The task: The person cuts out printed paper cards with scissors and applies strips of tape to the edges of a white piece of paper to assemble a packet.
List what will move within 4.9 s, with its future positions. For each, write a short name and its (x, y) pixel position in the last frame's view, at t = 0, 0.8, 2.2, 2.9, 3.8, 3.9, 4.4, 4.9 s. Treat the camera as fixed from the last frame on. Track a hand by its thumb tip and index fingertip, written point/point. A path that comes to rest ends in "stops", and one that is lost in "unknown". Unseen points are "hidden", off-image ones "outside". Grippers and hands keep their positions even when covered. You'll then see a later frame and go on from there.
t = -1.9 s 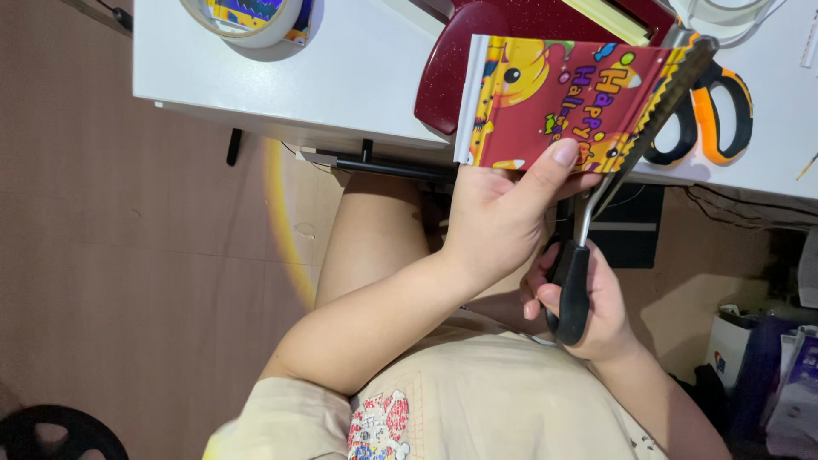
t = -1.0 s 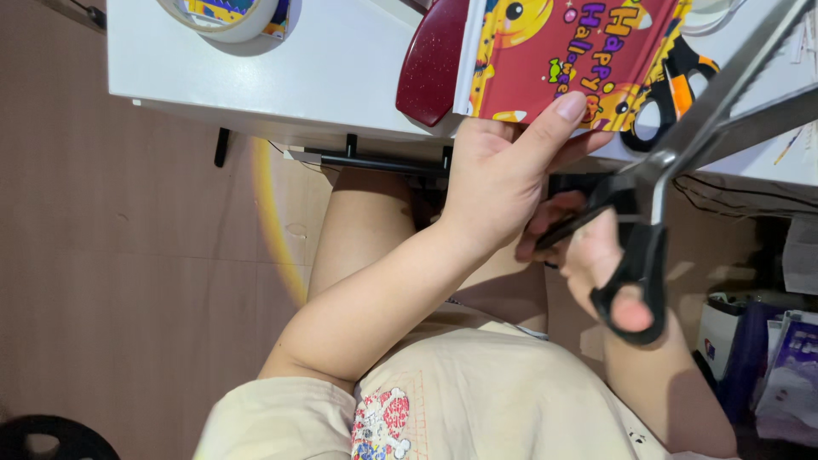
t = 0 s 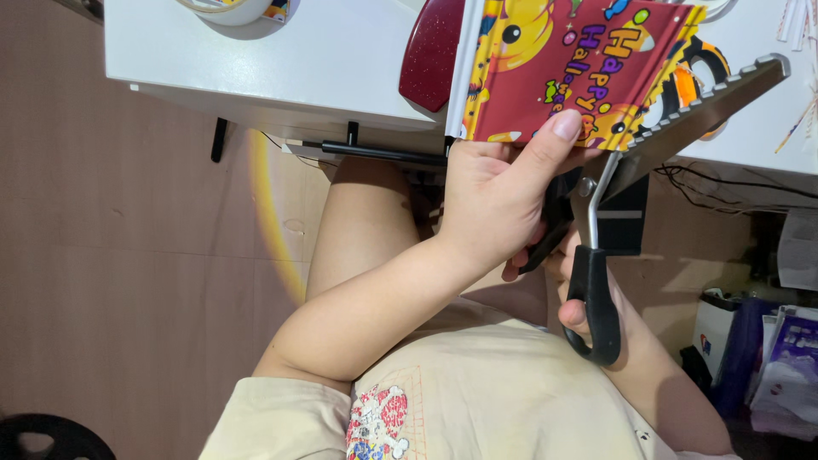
red Happy Halloween packet: (569, 73) (567, 79) (583, 78) (594, 66) (609, 92) (610, 93) (612, 102) (611, 103)
black-handled pinking shears: (589, 192) (585, 194) (588, 190) (594, 177) (634, 181) (635, 181) (636, 189) (637, 190)
left hand: (570, 119)/(589, 111) (571, 128)/(585, 113) (580, 122)/(592, 94) (589, 111)/(606, 99) (599, 140)/(613, 116) (599, 141)/(615, 116) (597, 148)/(607, 111) (597, 147)/(607, 115)
right hand: (573, 314)/(525, 214) (556, 318)/(534, 221) (539, 292)/(541, 260) (534, 266)/(547, 253) (589, 280)/(570, 190) (586, 280)/(566, 191) (582, 290)/(576, 195) (571, 282)/(562, 231)

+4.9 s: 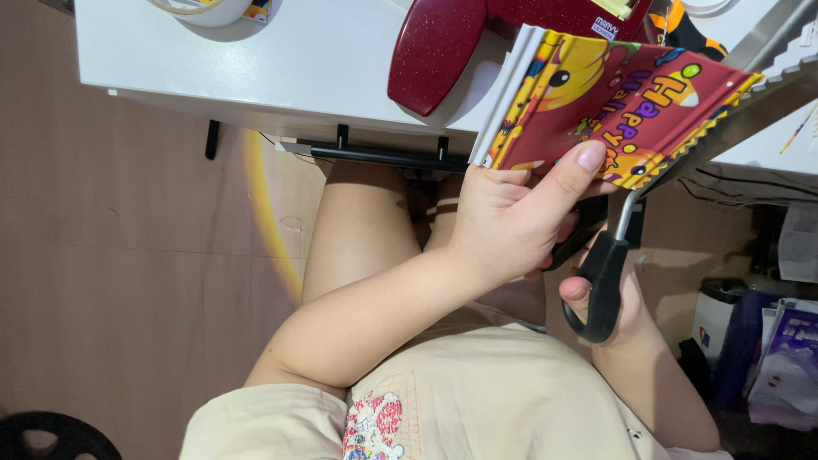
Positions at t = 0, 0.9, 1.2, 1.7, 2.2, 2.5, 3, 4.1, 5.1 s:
red Happy Halloween packet: (608, 107) (607, 99) (571, 85) (539, 231) (548, 199) (542, 179) (503, 117) (533, 122) (538, 125)
black-handled pinking shears: (635, 194) (645, 186) (695, 183) (788, 187) (762, 174) (701, 180) (547, 220) (556, 219) (560, 211)
left hand: (594, 154)/(604, 119) (595, 145)/(604, 156) (559, 142)/(566, 103) (519, 207)/(560, 172) (422, 197)/(519, 158) (515, 204)/(517, 171) (479, 157)/(469, 120) (501, 157)/(494, 123) (512, 160)/(505, 117)
right hand: (567, 289)/(559, 235) (578, 270)/(571, 227) (628, 334)/(579, 194) (679, 242)/(687, 191) (614, 233)/(646, 193) (602, 308)/(548, 253) (527, 361)/(509, 285) (536, 340)/(507, 268) (520, 315)/(521, 269)

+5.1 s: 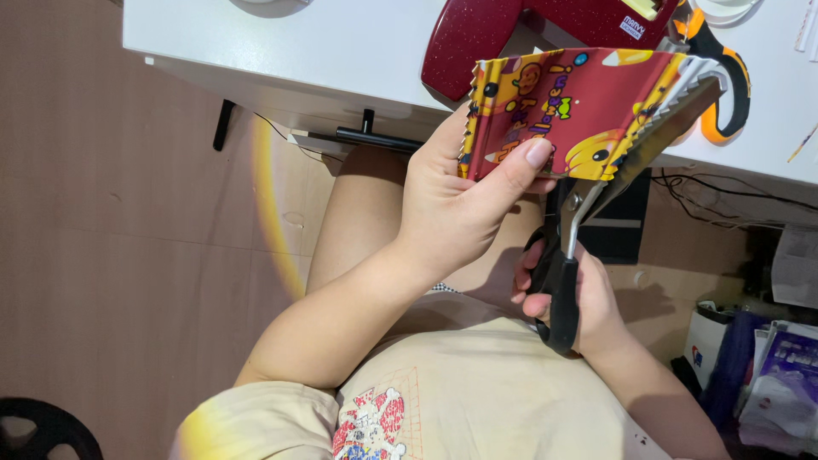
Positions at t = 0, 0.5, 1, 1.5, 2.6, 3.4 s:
red Happy Halloween packet: (569, 115) (563, 113) (567, 119) (582, 139) (594, 150) (591, 150)
black-handled pinking shears: (575, 208) (573, 205) (594, 212) (613, 210) (628, 205) (636, 203)
left hand: (541, 148)/(536, 107) (539, 149)/(534, 108) (544, 146)/(538, 111) (556, 162)/(552, 147) (564, 169)/(572, 138) (556, 171)/(561, 150)
right hand: (532, 308)/(532, 266) (516, 281)/(537, 269) (540, 303)/(520, 262) (553, 277)/(525, 211) (577, 298)/(545, 250) (575, 280)/(566, 238)

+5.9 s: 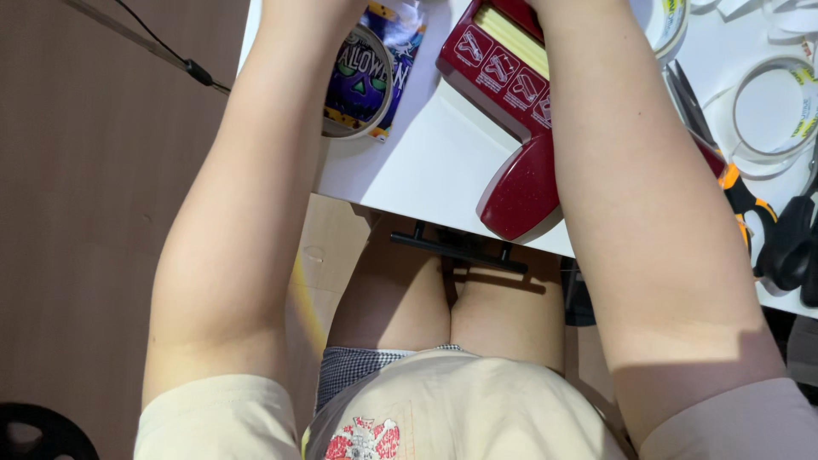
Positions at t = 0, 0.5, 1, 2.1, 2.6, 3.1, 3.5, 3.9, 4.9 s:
wide clear tape roll: (345, 83) (345, 83) (345, 83) (360, 51) (352, 56) (409, 57) (360, 35) (360, 46) (360, 46)
purple Halloween wrapper with white back: (368, 70) (368, 70) (368, 70) (368, 70) (434, 88) (472, 122) (580, 125) (578, 117) (552, 146)

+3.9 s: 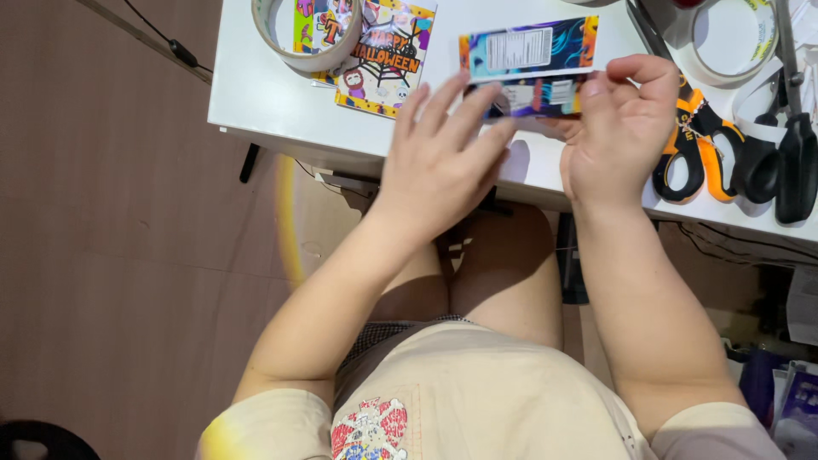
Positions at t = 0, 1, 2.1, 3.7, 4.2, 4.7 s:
purple Halloween wrapper with white back: (528, 66) (510, 100) (519, 100) (518, 96) (534, 88) (527, 88)
narrow white tape roll: hidden hidden hidden hidden (722, 61) (641, 79)
left hand: (503, 138)/(508, 121) (493, 130)/(489, 115) (497, 135)/(517, 82) (509, 190)/(534, 130) (532, 186)/(549, 133) (552, 158)/(549, 118)
right hand: (592, 78)/(615, 72) (512, 131)/(542, 86) (541, 144)/(551, 116) unknown

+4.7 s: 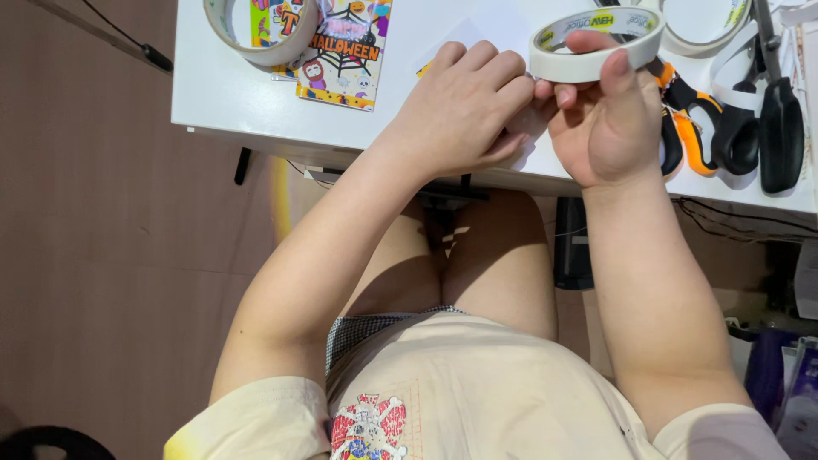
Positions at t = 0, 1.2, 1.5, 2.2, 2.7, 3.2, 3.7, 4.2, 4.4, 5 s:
purple Halloween wrapper with white back: (492, 64) (494, 92) (494, 92) (488, 97) (487, 102) stops
narrow white tape roll: (597, 42) (581, 78) (596, 66) (610, 79) (589, 81) (585, 81) (592, 75) (611, 47) (615, 46) (603, 48)
left hand: (524, 135)/(516, 93) (506, 122)/(503, 98) (496, 126)/(492, 131) (465, 170)/(491, 156) (470, 156)/(483, 153) (470, 158)/(493, 157) (469, 156)/(502, 155) (472, 156)/(498, 155) stops
right hand: (617, 56)/(574, 43) (536, 136)/(536, 112) (540, 117)/(539, 88) (544, 140)/(553, 124) (530, 143)/(533, 131) (527, 145)/(531, 129) (537, 137)/(538, 118) (544, 108)/(558, 86) (541, 100)/(558, 86) (538, 102)/(551, 86)

